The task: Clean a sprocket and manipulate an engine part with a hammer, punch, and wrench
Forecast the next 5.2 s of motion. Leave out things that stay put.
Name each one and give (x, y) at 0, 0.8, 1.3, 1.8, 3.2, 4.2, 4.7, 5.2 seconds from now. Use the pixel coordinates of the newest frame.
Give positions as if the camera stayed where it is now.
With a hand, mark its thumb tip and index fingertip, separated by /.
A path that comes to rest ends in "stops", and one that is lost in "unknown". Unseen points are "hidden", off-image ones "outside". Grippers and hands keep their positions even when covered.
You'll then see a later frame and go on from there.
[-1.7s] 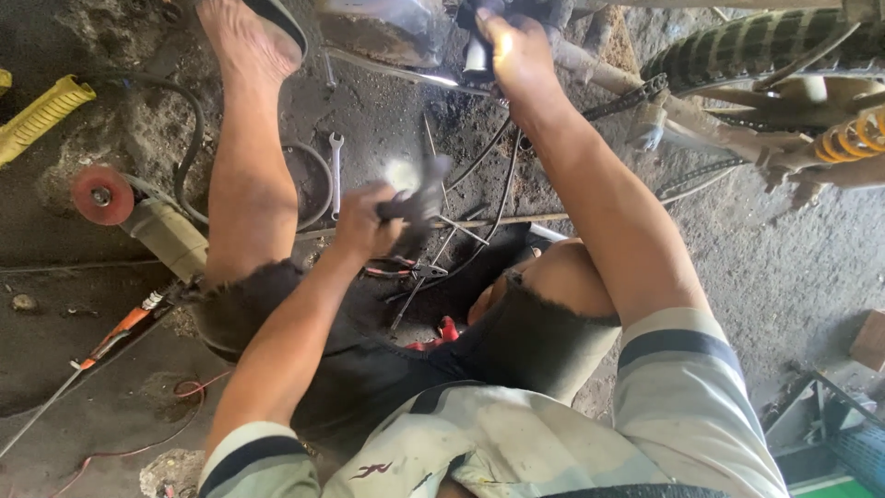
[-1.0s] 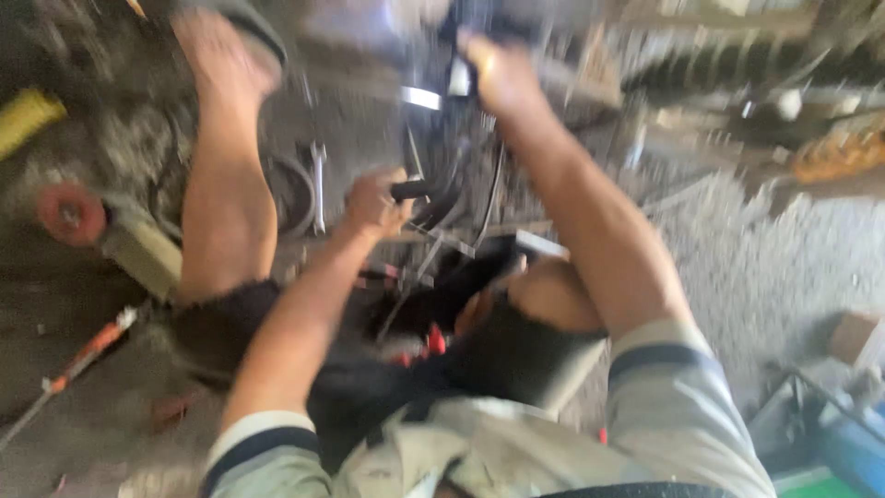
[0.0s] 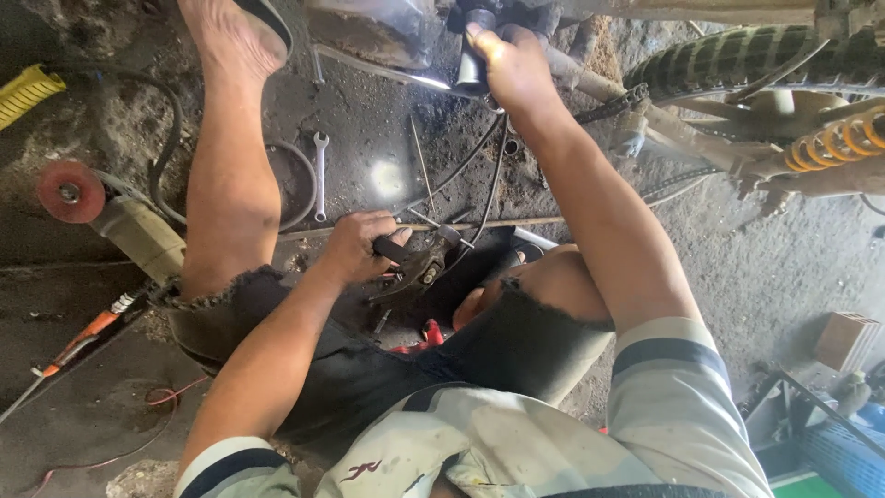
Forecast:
black-handled claw hammer: (401, 257) (400, 153) (404, 230) (413, 245) (427, 185) (389, 255) (391, 252) (401, 159)
short steel tube punch: (474, 58) (469, 60) (466, 69) (475, 66) (471, 37) (487, 48) (477, 29) (464, 48)
left hand: (405, 237)/(395, 243) (421, 128)/(396, 151) (398, 207)/(381, 225) (388, 247)/(382, 243) (412, 130)/(395, 142) (391, 226)/(365, 242) (391, 221)/(365, 235) (396, 157)/(387, 152)
right hand: (475, 25)/(476, 35) (471, 11)/(506, 22) (456, 69)/(488, 47) (464, 79)/(495, 64) (473, 8)/(467, 30) (477, 76)/(491, 39) (467, 43)/(469, 43) (473, 28)/(458, 32)

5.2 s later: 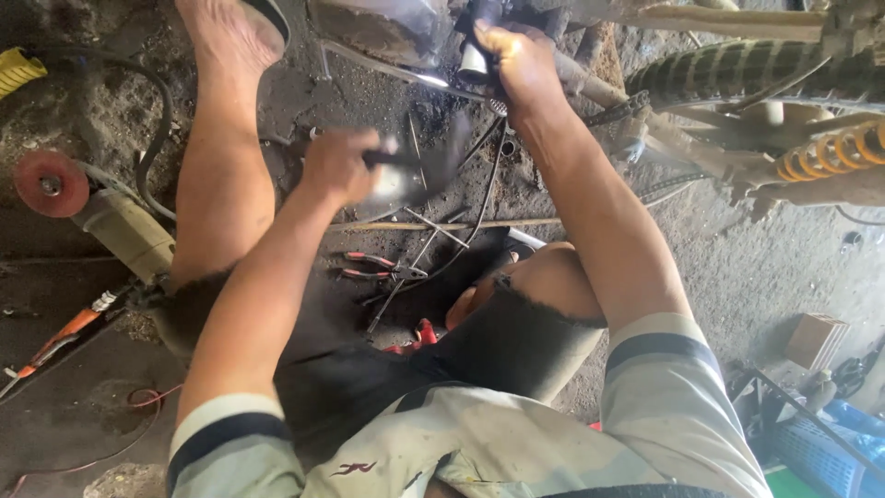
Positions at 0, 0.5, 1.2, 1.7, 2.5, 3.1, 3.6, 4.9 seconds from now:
black-handled claw hammer: (404, 160) (411, 167) (391, 291) (390, 248) (408, 124) (407, 144) (392, 264) (416, 182)
short steel tube punch: (476, 53) (478, 41) (503, 69) (487, 61) (473, 53) (478, 52) (499, 73) (480, 48)
left hand: (399, 159)/(390, 153) (402, 125)/(382, 143) (405, 250)/(377, 267) (390, 246)/(384, 254) (395, 129)/(394, 117) (393, 150)/(385, 131) (391, 237)/(370, 251) (405, 123)/(390, 135)
right hand: (486, 34)/(469, 37) (481, 19)/(466, 35) (504, 83)/(512, 26) (477, 87)/(487, 64) (477, 19)/(486, 28) (475, 15)/(489, 32) (491, 86)/(518, 6) (483, 18)/(480, 37)

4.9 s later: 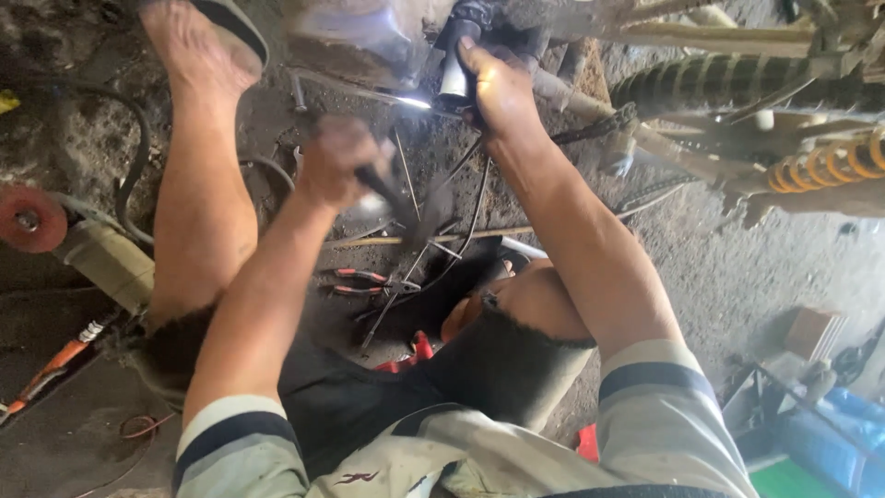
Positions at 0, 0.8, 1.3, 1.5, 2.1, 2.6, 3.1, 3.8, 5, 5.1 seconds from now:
black-handled claw hammer: (400, 203) (381, 180) (392, 330) (394, 284) (394, 275) (391, 157) (394, 157) (390, 282) (393, 141) (403, 200)
short steel tube punch: (456, 69) (449, 62) (484, 103) (474, 98) (459, 76) (461, 73) (463, 78) (461, 94) (459, 69) (460, 68)
left hand: (386, 145)/(371, 157) (379, 126)/(362, 149) (401, 303)/(376, 316) (381, 275)/(367, 280) (385, 275)/(381, 265) (396, 157)/(385, 154) (383, 159)/(376, 163) (385, 279)/(378, 275) (383, 133)/(366, 150) (406, 155)/(387, 173)
right hand: (457, 40)/(457, 57) (453, 34)/(445, 55) (482, 114)/(511, 22) (470, 100)/(484, 51) (466, 49)/(475, 50) (466, 38)/(474, 50) (465, 40)/(470, 45) (466, 99)/(457, 80) (466, 42)/(457, 57) (469, 40)/(462, 55)

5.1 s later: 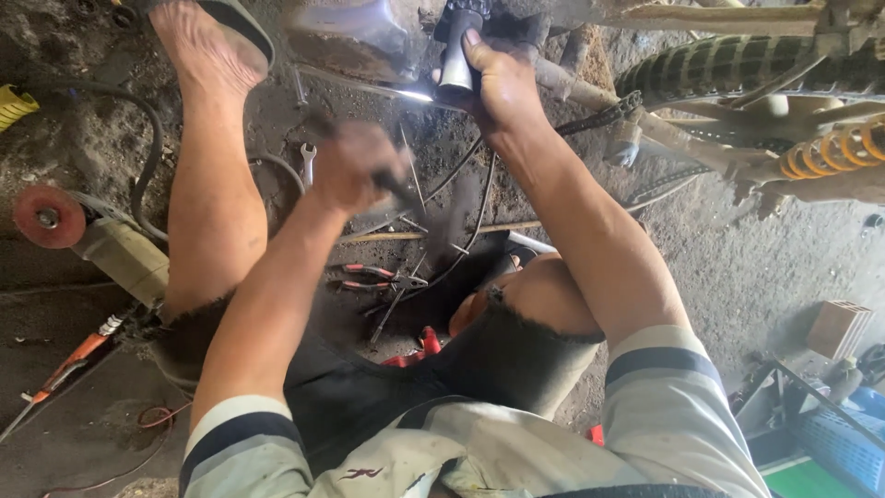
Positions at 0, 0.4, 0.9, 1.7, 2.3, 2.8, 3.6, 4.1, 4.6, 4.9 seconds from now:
black-handled claw hammer: (404, 195) (393, 167) (390, 249) (382, 264) (403, 225) (405, 193) (362, 253) (374, 255) (372, 176) (393, 139)
short steel tube punch: (459, 62) (455, 65) (449, 77) (467, 75) (457, 72) (456, 61) (466, 91) (450, 73) (462, 67) (457, 67)
left hand: (406, 150)/(388, 169) (404, 148)/(391, 157) (382, 221)/(374, 232) (368, 264)/(361, 264) (400, 164)/(391, 179) (397, 158)/(379, 158) (366, 253)/(347, 266) (372, 245)/(351, 263) (388, 147)/(370, 174) (393, 149)/(386, 158)
right hand: (466, 34)/(461, 50) (466, 35)/(455, 51) (452, 87)/(453, 53) (469, 56)/(469, 67) (466, 38)/(463, 42) (467, 35)/(457, 41) (447, 112)/(480, 51) (452, 53)/(444, 58) (464, 40)/(466, 40) (460, 40)/(458, 49)

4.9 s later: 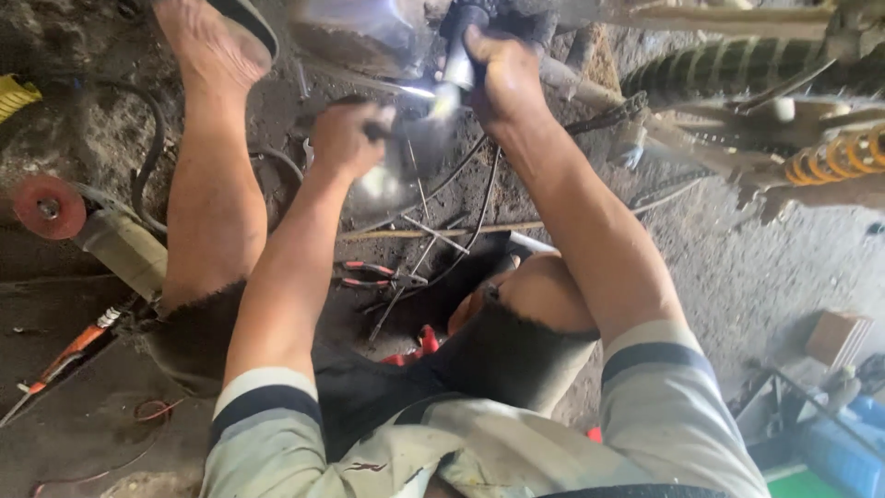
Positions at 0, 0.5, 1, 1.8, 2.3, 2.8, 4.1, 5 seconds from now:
black-handled claw hammer: (394, 131) (395, 229) (383, 242) (402, 233) (395, 127) (390, 261) (375, 230) (380, 224)
short steel tube punch: (460, 58) (457, 80) (480, 75) (463, 56) (457, 54) (491, 76) (472, 76) (472, 78)
left hand: (393, 141)/(386, 151) (385, 221)/(379, 230) (378, 248)/(377, 255) (389, 216)/(373, 224) (378, 140)/(375, 142) (392, 241)/(375, 244) (381, 229)/(360, 245) (377, 228)/(370, 236)
right hand: (464, 31)/(462, 40) (457, 86)/(454, 61) (459, 93)/(489, 29) (465, 27)/(467, 34) (467, 23)/(462, 32) (483, 108)/(483, 57) (466, 93)/(489, 41) (469, 99)/(481, 71)

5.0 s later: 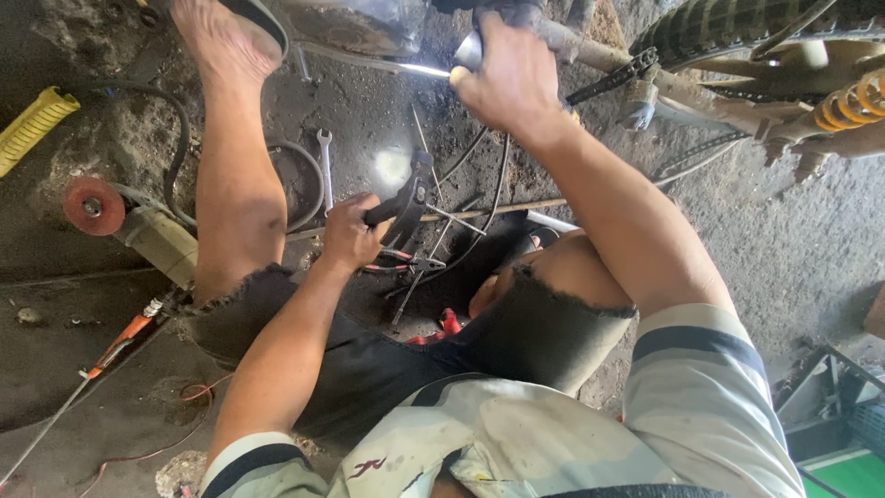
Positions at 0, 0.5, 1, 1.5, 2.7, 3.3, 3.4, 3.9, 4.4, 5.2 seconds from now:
black-handled claw hammer: (391, 209) (395, 206) (400, 193) (422, 175) (399, 206) (387, 229) (388, 230) (415, 237) (398, 136) (405, 164)
short steel tube punch: (469, 51) (475, 48) (460, 29) (462, 26) (474, 24) (473, 33) (471, 23) (460, 31) (464, 36) (459, 22)
left hand: (389, 212)/(382, 221) (398, 212)/(380, 222) (385, 187)/(380, 201) (412, 147)/(405, 144) (406, 184)/(389, 209) (393, 234)/(382, 242) (388, 234)/(376, 241) (416, 196)/(389, 201) (400, 132)/(391, 131) (400, 152)/(381, 173)
right hand: (468, 73)/(478, 44) (463, 72)/(472, 55) outside/(458, 15) outside/(458, 16) (471, 23)/(464, 8) (461, 70)/(471, 30) (461, 52)/(473, 24) (454, 5)/(452, 17) outside/(463, 13) (462, 2)/(459, 22)

